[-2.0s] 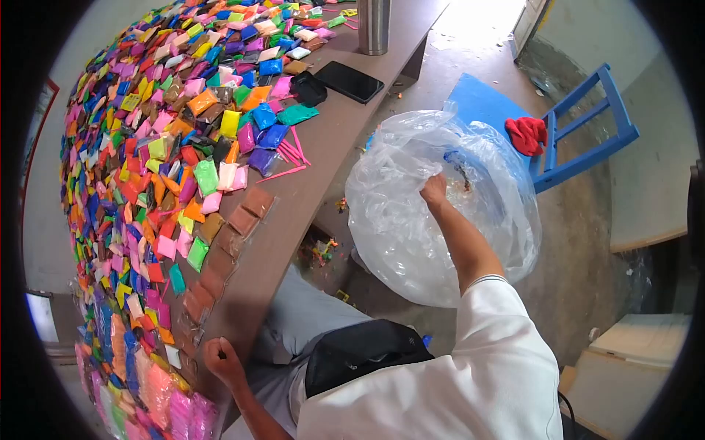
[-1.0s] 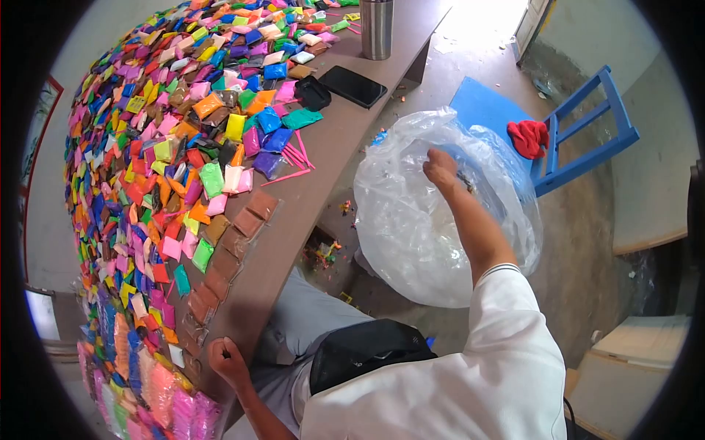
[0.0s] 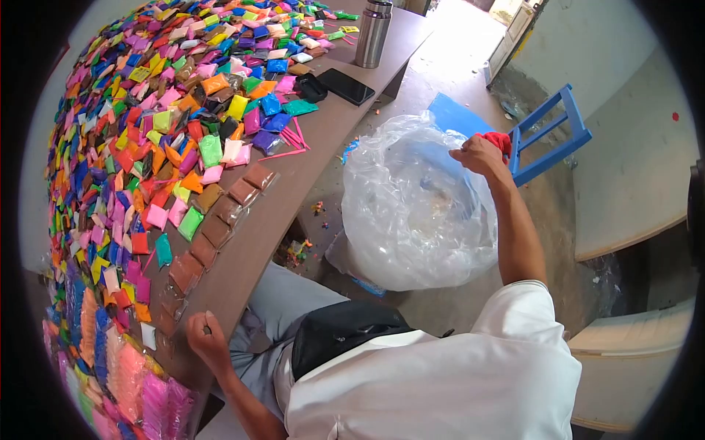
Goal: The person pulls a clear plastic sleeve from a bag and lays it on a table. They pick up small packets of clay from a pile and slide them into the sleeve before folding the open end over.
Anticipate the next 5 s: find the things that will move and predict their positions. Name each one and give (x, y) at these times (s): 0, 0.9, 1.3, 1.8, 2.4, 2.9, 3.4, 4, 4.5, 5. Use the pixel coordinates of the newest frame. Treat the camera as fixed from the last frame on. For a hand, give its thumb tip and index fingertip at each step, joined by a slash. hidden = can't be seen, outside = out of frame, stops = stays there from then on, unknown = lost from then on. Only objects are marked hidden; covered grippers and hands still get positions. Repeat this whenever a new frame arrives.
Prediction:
clear plastic sleeve: (435, 154) (312, 91) (207, 256) (221, 289) (217, 295) (212, 317) (221, 324) (239, 319) (250, 312) (258, 309)
left hand: (206, 315)/(208, 322) (202, 317)/(206, 320) (198, 324)/(208, 323) (221, 353)/(236, 348) (223, 355)/(235, 345) (229, 358)/(241, 349) (227, 363)/(239, 354) (229, 359)/(240, 353) (230, 356)/(240, 349) (231, 351)/(243, 347)
right hand: (451, 154)/(463, 156) (403, 88)/(384, 59) (270, 302)/(241, 274) (270, 339)/(236, 317) (282, 372)/(240, 339) (190, 280)/(174, 270) (184, 292)/(175, 287) (214, 301)/(205, 296) (229, 282)/(233, 280) (246, 276)/(242, 275)

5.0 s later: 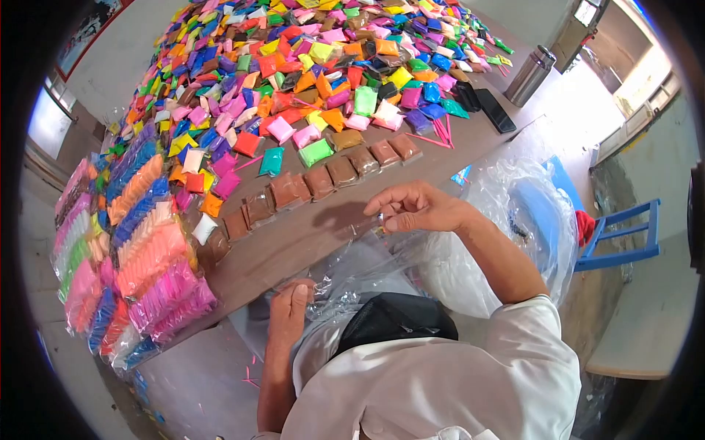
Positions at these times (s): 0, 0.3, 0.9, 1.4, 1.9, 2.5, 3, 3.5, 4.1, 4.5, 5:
clear plastic sleeve: (363, 258) (363, 259) (365, 243) (360, 240) (367, 264) (366, 259) (359, 260) (356, 262) (365, 256) (365, 255) (358, 252)
left hand: (302, 284)/(311, 286) (303, 284)/(312, 287) (301, 278)/(312, 282) (300, 278)/(309, 281) (288, 268)/(299, 273) (291, 269)/(299, 269) (304, 282)/(299, 276) (286, 280)/(289, 274) (278, 290)/(287, 290) stops
right hand: (385, 221)/(374, 219) (382, 202)/(382, 211) (484, 153)/(491, 149) (338, 296)/(325, 283) (334, 324)/(319, 310) (404, 257)/(396, 259) (329, 307)/(307, 285) (371, 282)/(361, 264) (417, 155)/(400, 132) (412, 143)/(399, 125) (392, 169)/(368, 141)

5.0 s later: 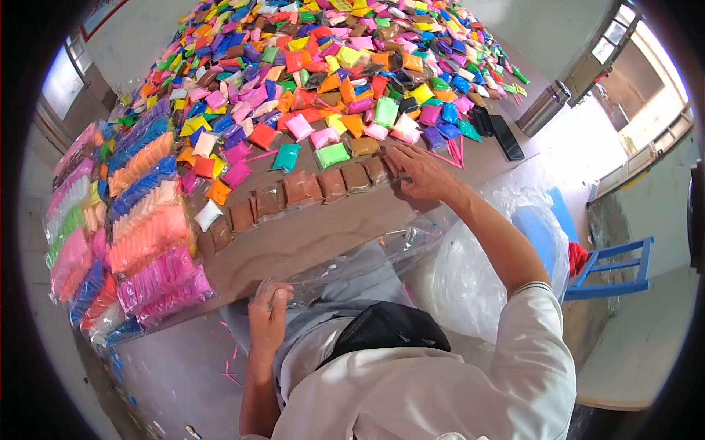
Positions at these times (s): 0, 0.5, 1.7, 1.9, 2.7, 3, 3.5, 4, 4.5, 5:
clear plastic sleeve: (366, 258) (361, 265) (352, 247) (354, 242) (388, 257) (365, 253) (344, 223) (325, 212) (314, 213) (309, 211)
stack of reddish-brown clay packets: (397, 165) (410, 170) (354, 277) (349, 278) (365, 281) (326, 279) (313, 247) (290, 235) (285, 233) (277, 231)
left hand: (283, 289)/(288, 291) (279, 290)/(285, 293) (288, 274)/(295, 274) (292, 272)/(301, 271) (315, 275)/(322, 274) (300, 271)/(309, 272) (269, 242)/(282, 242) (247, 230)/(266, 232) (238, 237)/(251, 238) (240, 236)/(259, 237)
right hand: (406, 182)/(387, 151) (409, 175)/(412, 165) (353, 285)/(352, 262) (345, 288)/(347, 262) (356, 279)/(360, 290) (319, 281)/(319, 280) (314, 260)/(326, 246) (283, 253)/(298, 235) (284, 243)/(296, 227) (280, 241)/(287, 230)

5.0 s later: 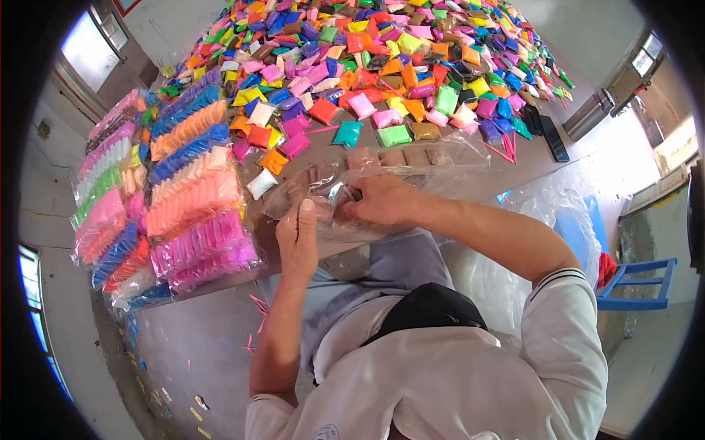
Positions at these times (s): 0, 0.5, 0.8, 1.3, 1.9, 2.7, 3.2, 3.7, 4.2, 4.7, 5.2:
clear plastic sleeve: (377, 185) (373, 180) (381, 181) (391, 180) (393, 181) (390, 185) (376, 179) stops
stack of reddish-brown clay packets: (339, 202) (343, 205) (342, 203) (341, 208) (337, 219) (337, 220) (332, 212) stops
left hand: (307, 202)/(322, 206) (278, 222)/(290, 210) (307, 210)/(312, 207) (302, 216)/(306, 218) (311, 221)/(311, 218) (306, 228)/(309, 226) (309, 228)/(313, 229) (321, 234)/(316, 236) stops
right hand: (344, 213)/(349, 203) (340, 211)/(348, 216) (340, 213)/(348, 208) (339, 221)/(350, 203) (343, 237)/(332, 212) (342, 239)/(336, 217) (334, 231)/(336, 214) (345, 237)/(339, 218) (341, 225)/(337, 207) (344, 227)/(334, 206) (335, 224)/(331, 208)

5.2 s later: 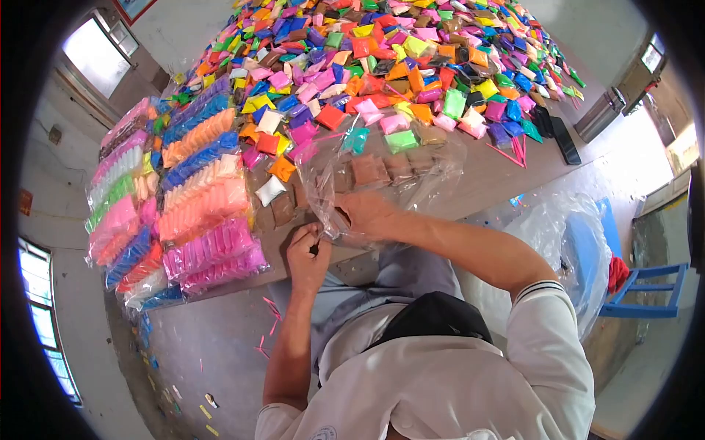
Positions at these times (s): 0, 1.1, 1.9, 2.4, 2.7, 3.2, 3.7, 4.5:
stack of brown clay packets: (431, 159) (445, 156) (435, 166) (440, 171) (462, 170) (462, 172) (466, 175) (487, 163)
right hand: (340, 231)/(337, 215) (469, 158)/(458, 137) (433, 177)/(420, 148) (440, 184)/(429, 154) (459, 187)/(463, 157) (457, 193)/(459, 150) (460, 190)/(465, 157) (483, 169)/(479, 159)

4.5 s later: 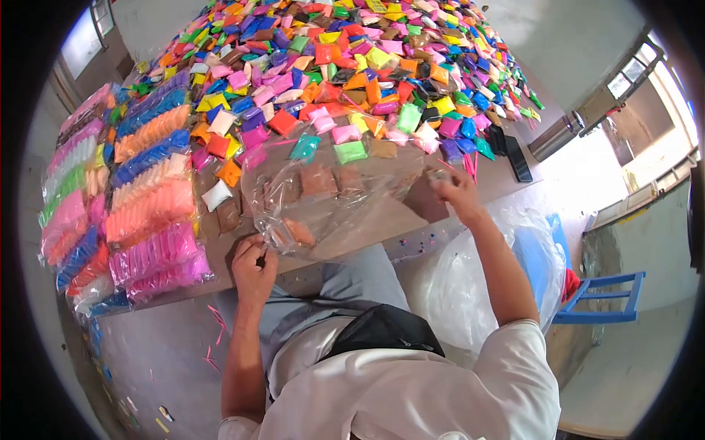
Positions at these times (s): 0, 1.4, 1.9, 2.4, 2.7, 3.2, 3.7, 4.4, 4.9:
stack of brown clay packets: (438, 178) (312, 226) stops
stack of reddish-brown clay packets: (332, 180) (332, 180) (332, 180) (332, 180) (332, 180) (329, 182) (321, 174) (314, 178) (318, 180)
right hand: (434, 184)/(429, 174) (310, 221)/(327, 221) (464, 82)/(447, 83) (365, 162)/(360, 162) (360, 172)/(350, 163) (355, 180)/(341, 168) (318, 150)/(314, 152) (326, 187)/(307, 175) (329, 188)/(309, 174)

